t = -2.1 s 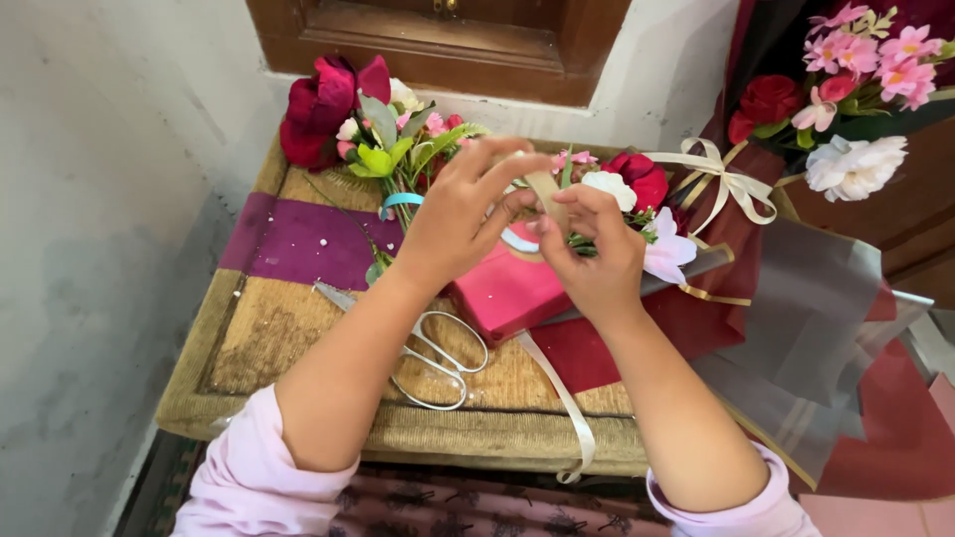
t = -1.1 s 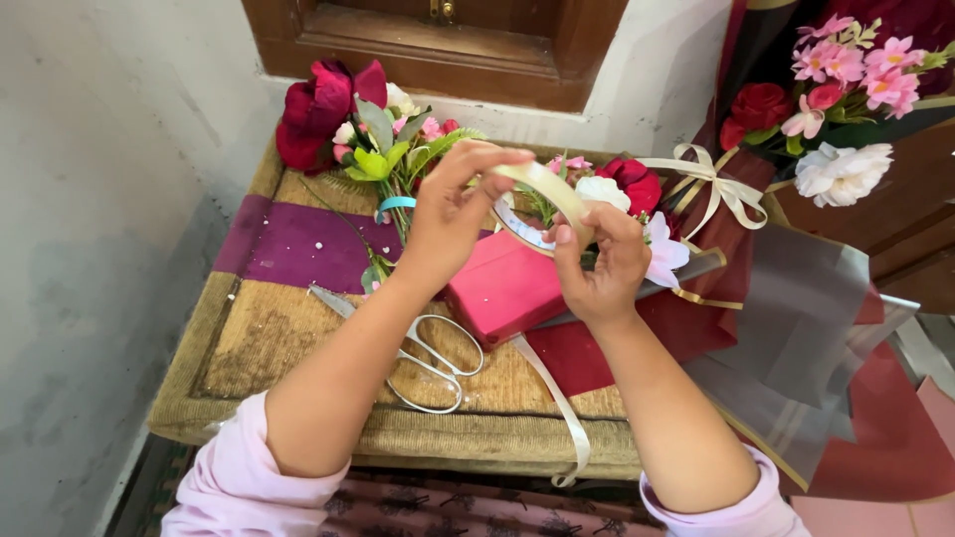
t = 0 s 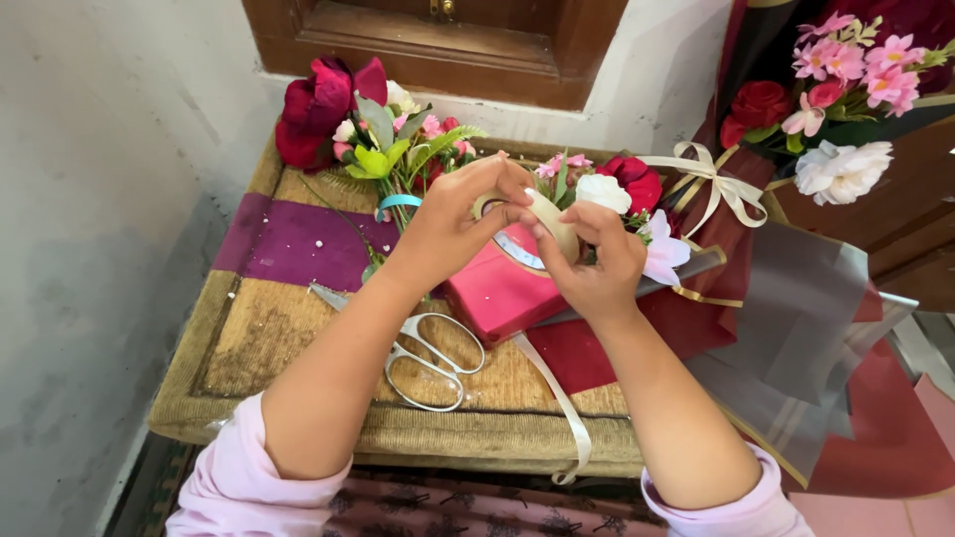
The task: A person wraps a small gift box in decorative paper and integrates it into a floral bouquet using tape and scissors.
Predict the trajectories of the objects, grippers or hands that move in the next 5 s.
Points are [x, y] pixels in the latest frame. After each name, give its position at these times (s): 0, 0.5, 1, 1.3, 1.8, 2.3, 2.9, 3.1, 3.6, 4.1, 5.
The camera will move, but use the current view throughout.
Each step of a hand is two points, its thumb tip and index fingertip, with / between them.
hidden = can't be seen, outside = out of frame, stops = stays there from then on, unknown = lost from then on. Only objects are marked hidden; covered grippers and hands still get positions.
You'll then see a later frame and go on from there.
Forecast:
roll of clear tape: [530, 231] [531, 234] [530, 233] [526, 226] [513, 164] [514, 193] [514, 210] [512, 208] [504, 182] [504, 214] [508, 210]
left hand: [534, 210]/[527, 201] [534, 213]/[526, 208] [535, 215]/[522, 210] [528, 208]/[517, 201] [467, 151]/[465, 122] [519, 179]/[508, 136] [502, 175]/[512, 163] [500, 176]/[503, 157] [483, 176]/[469, 172] [498, 186]/[527, 178] [496, 178]/[486, 176]
right hand: [541, 223]/[565, 216] [545, 228]/[569, 228] [545, 229]/[568, 230] [542, 226]/[569, 237] [543, 223]/[578, 198] [551, 221]/[566, 195] [539, 220]/[555, 201] [539, 220]/[555, 201] [533, 221]/[554, 194] [527, 228]/[529, 200] [526, 220]/[543, 196]

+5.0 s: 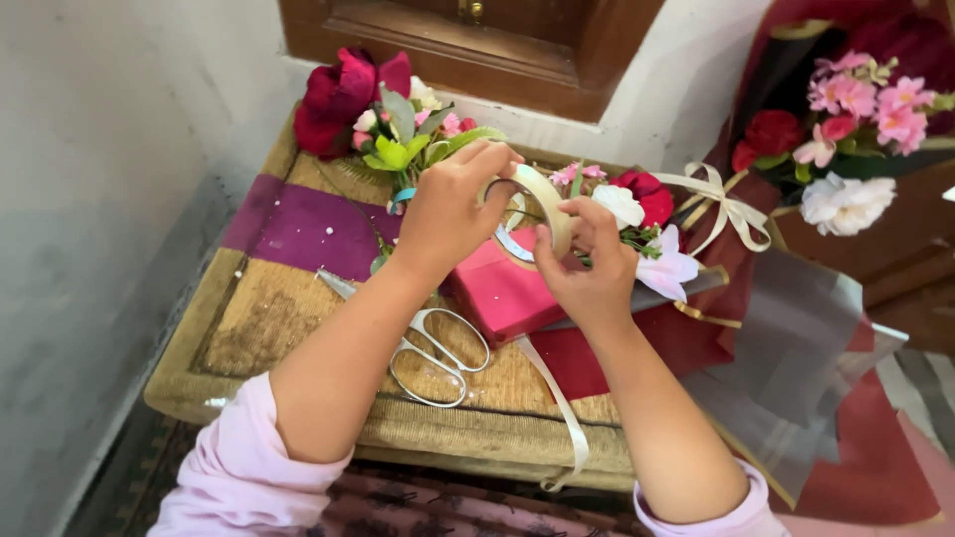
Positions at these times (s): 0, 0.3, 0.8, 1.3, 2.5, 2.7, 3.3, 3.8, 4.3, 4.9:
roll of clear tape: [528, 215] [530, 221] [521, 216] [508, 223] [510, 227] [512, 229] [519, 225] [541, 236] [554, 233] [542, 219]
left hand: [518, 183]/[510, 179] [521, 194]/[510, 184] [520, 182]/[507, 178] [511, 190]/[505, 186] [507, 196]/[499, 182] [513, 199]/[502, 185] [507, 198]/[513, 188] [551, 214]/[572, 200] [551, 226]/[566, 210] [531, 182]/[535, 169]
right hand: [544, 226]/[564, 205] [552, 223]/[566, 207] [539, 230]/[563, 197] [550, 222]/[543, 220] [576, 208]/[582, 206] [567, 223]/[587, 225] [540, 246]/[600, 173] [538, 252]/[609, 189] [544, 245]/[633, 155] [539, 242]/[561, 184]

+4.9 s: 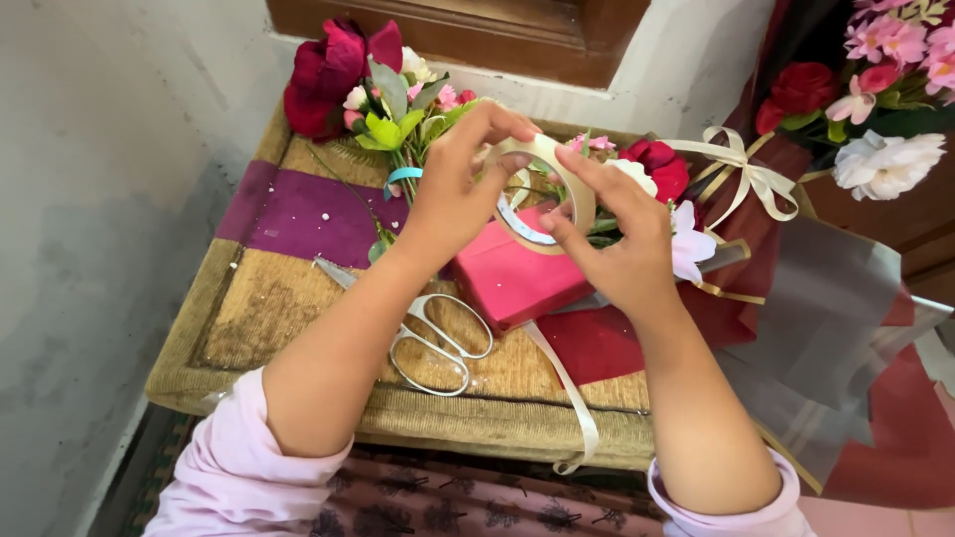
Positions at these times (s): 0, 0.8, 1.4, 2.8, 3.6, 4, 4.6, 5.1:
roll of clear tape: [540, 192] [549, 194] [549, 203] [528, 204] [513, 199] [525, 210] [543, 220] [519, 224]
left hand: [527, 153]/[531, 137] [530, 167]/[521, 140] [538, 160]/[532, 146] [519, 165]/[521, 144] [500, 164]/[502, 140] [514, 177]/[515, 149] [546, 171]/[550, 163] [497, 199]/[495, 178]
right hand: [538, 218]/[559, 153] [560, 212]/[597, 183] [575, 212]/[601, 198] [584, 188]/[578, 198] [563, 199]/[571, 160] [573, 188]/[574, 186] [594, 175]/[591, 182] [620, 175]/[612, 179]

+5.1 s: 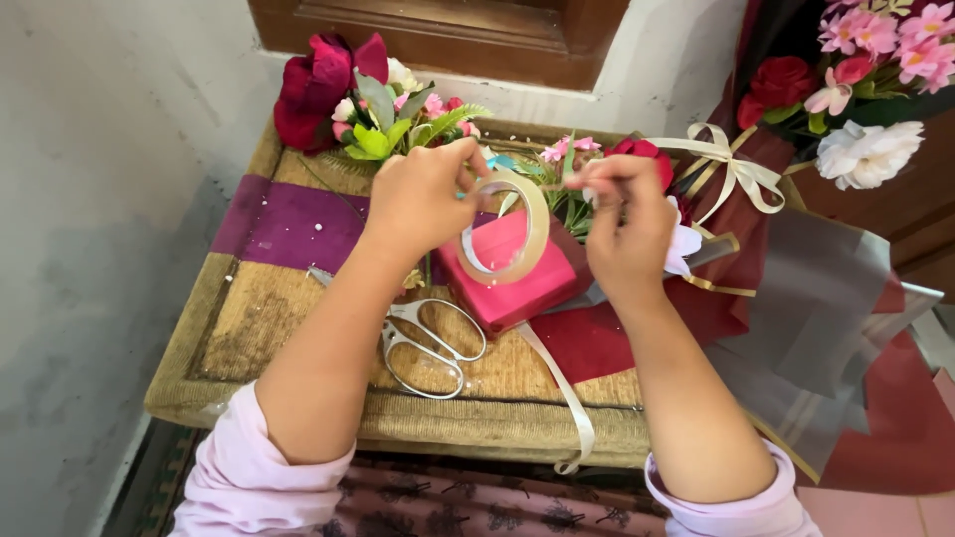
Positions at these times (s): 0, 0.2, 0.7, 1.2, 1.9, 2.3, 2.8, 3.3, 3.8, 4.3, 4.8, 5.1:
roll of clear tape: [501, 227] [497, 224] [510, 246] [508, 254] [524, 263] [552, 275] [564, 290] [588, 299] [617, 330] [612, 330] [614, 338] [595, 334]
pink wrapped box with flowers: [513, 273] [513, 273] [513, 273] [513, 273] [513, 273] [513, 273] [513, 273] [513, 273] [515, 266] [518, 276] [521, 276] [546, 249]
left hand: [480, 203]/[478, 183] [466, 214]/[462, 196] [583, 213]/[586, 177] [569, 202]/[556, 203] [587, 120]/[574, 179] [537, 147]/[547, 151] [548, 130]/[528, 159] [538, 195]/[492, 182] [532, 284]/[497, 231] [534, 292]/[496, 246] [542, 290]/[497, 219] [542, 300]/[515, 219]
right hand: [594, 173]/[588, 178] [633, 166]/[629, 168] [595, 173]/[591, 172] [670, 163]/[690, 97] [594, 169]/[565, 158] [577, 176]/[552, 145] [558, 154]/[543, 180] [572, 176]/[569, 202] [584, 211]/[585, 233] [570, 208]/[570, 230] [568, 223]/[570, 245] [581, 211]/[575, 231]

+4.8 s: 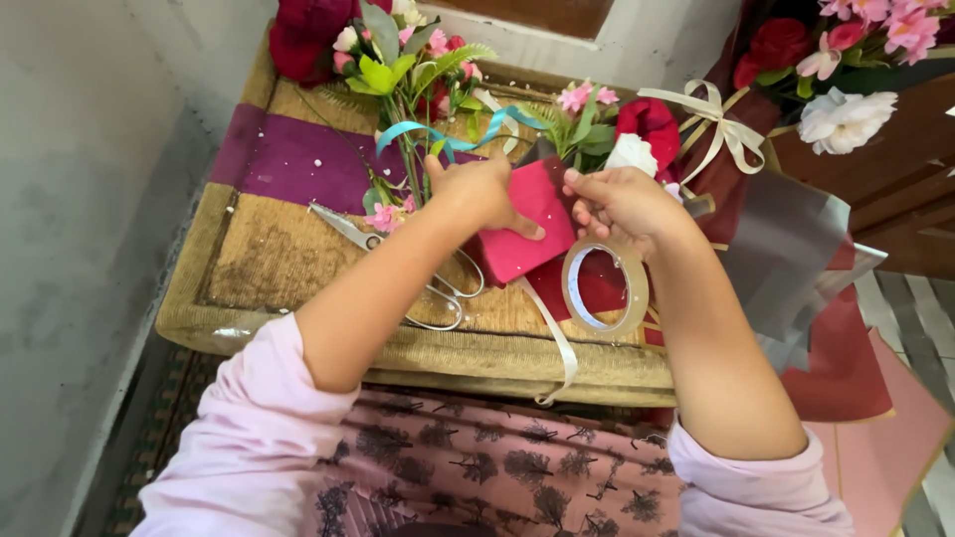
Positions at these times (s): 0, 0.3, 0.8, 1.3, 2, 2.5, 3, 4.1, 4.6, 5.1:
roll of clear tape: [604, 286] [586, 282] [598, 263] [604, 264] [598, 279] [609, 279] [627, 281] [596, 251] [590, 165] [566, 135]
pink wrapped box with flowers: [525, 221] [552, 195] [557, 205] [562, 216] [591, 241] [586, 245] [578, 237] [551, 204] [538, 210] [500, 198]
left hand: [541, 238]/[498, 167] [538, 249]/[519, 166] [538, 194]/[546, 173] [542, 203]/[547, 165] [556, 199]/[560, 177] [560, 204]/[565, 181] [550, 250]/[558, 183] [536, 221]/[523, 154] [529, 207]/[513, 148] [505, 193]/[480, 159]
right hand: [570, 173]/[569, 196] [582, 163]/[574, 182] [564, 150]/[564, 171] [556, 172]/[567, 187] [569, 173]/[586, 208] [582, 161]/[587, 202] [580, 142]/[582, 208] [620, 233]/[609, 194] [631, 169]/[605, 150] [565, 164]/[555, 162]

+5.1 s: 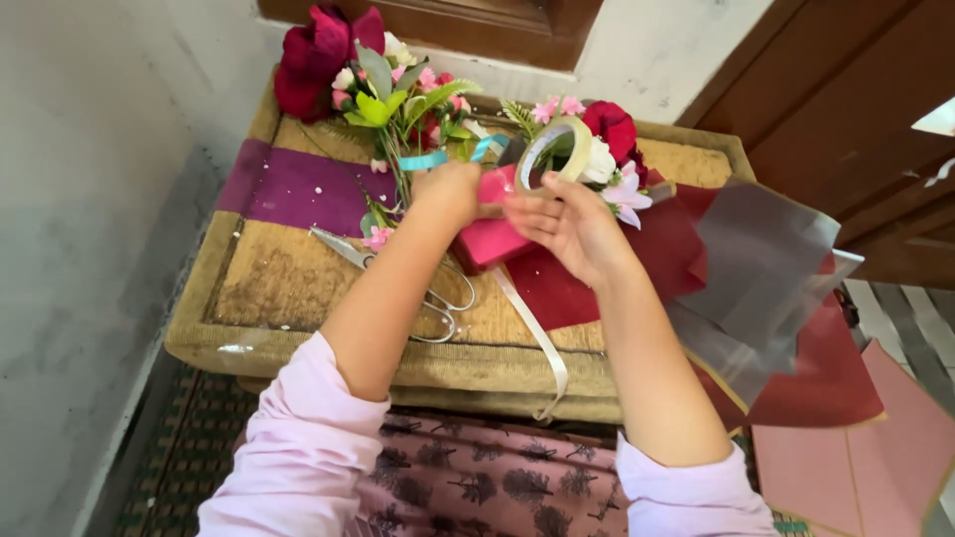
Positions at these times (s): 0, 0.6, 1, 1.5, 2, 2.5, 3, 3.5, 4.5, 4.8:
roll of clear tape: [554, 158] [538, 147] [542, 138] [519, 76] [516, 103] [557, 140] [567, 147] [577, 185] [589, 233] [589, 229]
pink wrapped box with flowers: [495, 218] [521, 217] [522, 208] [521, 197] [512, 218] [518, 234] [520, 234] [520, 236] [526, 232] [529, 225]
left hand: [501, 213]/[477, 183] [530, 266]/[492, 160] [525, 257]/[487, 167] [518, 253]/[480, 163] [545, 245]/[486, 172] [530, 243]/[485, 179] [525, 243]/[497, 188] [528, 245]/[491, 202] [529, 240]/[537, 209] [542, 304]/[535, 211]
right hand: [554, 184]/[544, 183] [533, 165]/[530, 173] [555, 159]/[545, 177] [531, 74]/[524, 98] [543, 97]/[529, 114] [592, 147]/[564, 153] [606, 160]/[578, 164] [612, 207]/[589, 212] [627, 251]/[605, 261] [627, 248]/[605, 258]

